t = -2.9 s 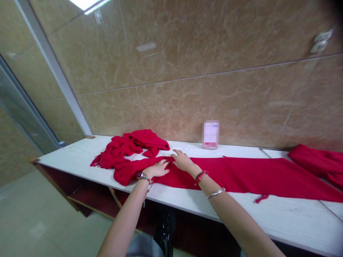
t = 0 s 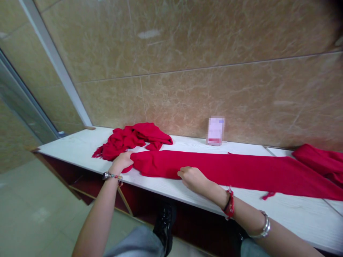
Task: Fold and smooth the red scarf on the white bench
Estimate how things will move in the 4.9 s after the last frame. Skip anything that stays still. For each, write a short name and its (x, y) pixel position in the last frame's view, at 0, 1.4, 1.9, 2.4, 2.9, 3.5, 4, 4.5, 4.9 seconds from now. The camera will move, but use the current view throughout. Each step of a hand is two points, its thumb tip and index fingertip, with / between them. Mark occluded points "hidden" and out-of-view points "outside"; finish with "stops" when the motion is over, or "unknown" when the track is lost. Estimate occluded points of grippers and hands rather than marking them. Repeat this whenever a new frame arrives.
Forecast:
right hand: (183, 178)/(180, 179) (178, 177)/(173, 176) (179, 179)/(170, 174) (180, 179)/(171, 175) (180, 179)/(171, 175) (180, 179)/(171, 174) (180, 179)/(171, 174) (179, 177)/(173, 176) (178, 185)/(170, 183)

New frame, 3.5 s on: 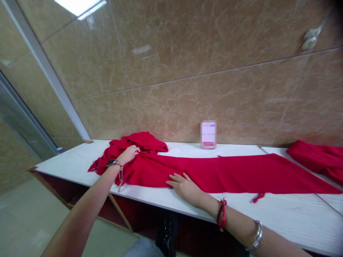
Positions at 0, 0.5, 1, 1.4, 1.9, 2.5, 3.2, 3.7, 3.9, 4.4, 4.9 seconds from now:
left hand: (139, 152)/(140, 155) (137, 168)/(138, 166) (129, 161)/(130, 162) (142, 165)/(142, 166) (144, 168)/(142, 166) (145, 161)/(149, 160) (164, 178)/(164, 168) (181, 175)/(179, 164) (181, 175)/(179, 165) (199, 176)/(197, 166) (180, 192)/(181, 182)
right hand: (175, 188)/(166, 183) (175, 187)/(166, 183) (174, 185)/(168, 185) (173, 195)/(165, 193) (173, 194)/(166, 194) (172, 196)/(164, 195) (207, 170)/(205, 159) unknown

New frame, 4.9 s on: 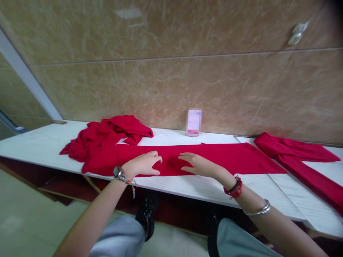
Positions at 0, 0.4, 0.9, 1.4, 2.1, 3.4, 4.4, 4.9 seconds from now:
left hand: (160, 173)/(162, 165) (143, 168)/(152, 167) (143, 168)/(150, 167) (139, 171)/(145, 173) (139, 172)/(144, 171) (124, 173)/(127, 173) (92, 162)/(109, 152) (119, 170)/(129, 161)
right hand: (182, 168)/(177, 158) (164, 173)/(160, 173) (163, 170)/(164, 172) (160, 176)/(161, 178) (160, 178)/(154, 175) (155, 175)/(147, 174) (145, 179)/(133, 181) (148, 177)/(134, 177)

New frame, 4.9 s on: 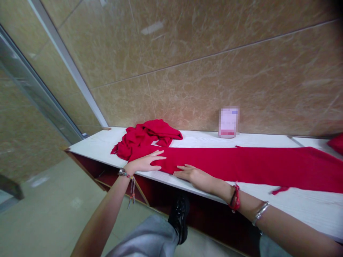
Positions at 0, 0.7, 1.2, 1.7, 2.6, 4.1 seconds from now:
left hand: (157, 168)/(164, 161) (162, 178)/(161, 161) (162, 169)/(162, 159) (154, 169)/(157, 165) (149, 165)/(157, 163) (146, 161)/(154, 161)
right hand: (185, 177)/(171, 176) (184, 180)/(175, 173) (184, 181)/(176, 173) (184, 181)/(177, 174) (184, 180)/(178, 171) unknown

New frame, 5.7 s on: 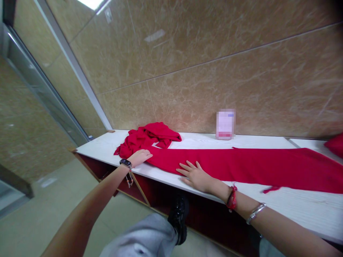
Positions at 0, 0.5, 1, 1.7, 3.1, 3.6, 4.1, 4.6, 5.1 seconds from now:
red fringed scarf: (209, 164) (209, 165) (211, 165) (211, 165) (208, 164) (206, 163) (208, 162) (207, 162) (208, 132)
left hand: (146, 157)/(152, 157) (141, 163)/(152, 159) (142, 161)/(154, 162) (143, 162)/(147, 162) (180, 158)/(179, 151) (182, 158)/(183, 151) (172, 149)/(173, 149) (177, 147)/(176, 149) (213, 112)/(213, 113)

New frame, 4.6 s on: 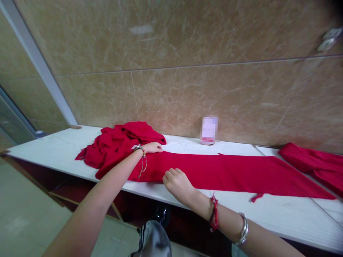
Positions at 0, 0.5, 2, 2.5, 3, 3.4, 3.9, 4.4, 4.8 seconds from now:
red fringed scarf: (194, 170) (199, 138) (251, 175) (256, 167) (245, 177) (247, 180) (249, 187) (220, 174) (196, 163)
left hand: (162, 152)/(161, 154) (204, 117)/(203, 118) (277, 144)/(272, 145) (279, 133)/(280, 136) (271, 156)/(278, 154) (279, 159)/(281, 160) (296, 181)/(292, 172) (217, 178)/(216, 162) (191, 154)/(189, 155)
right hand: (166, 181)/(166, 182) (235, 145)/(221, 138) (331, 188)/(303, 177) outside/(333, 159) (334, 196)/(315, 188) outside/(333, 197) outside/(338, 198) unknown

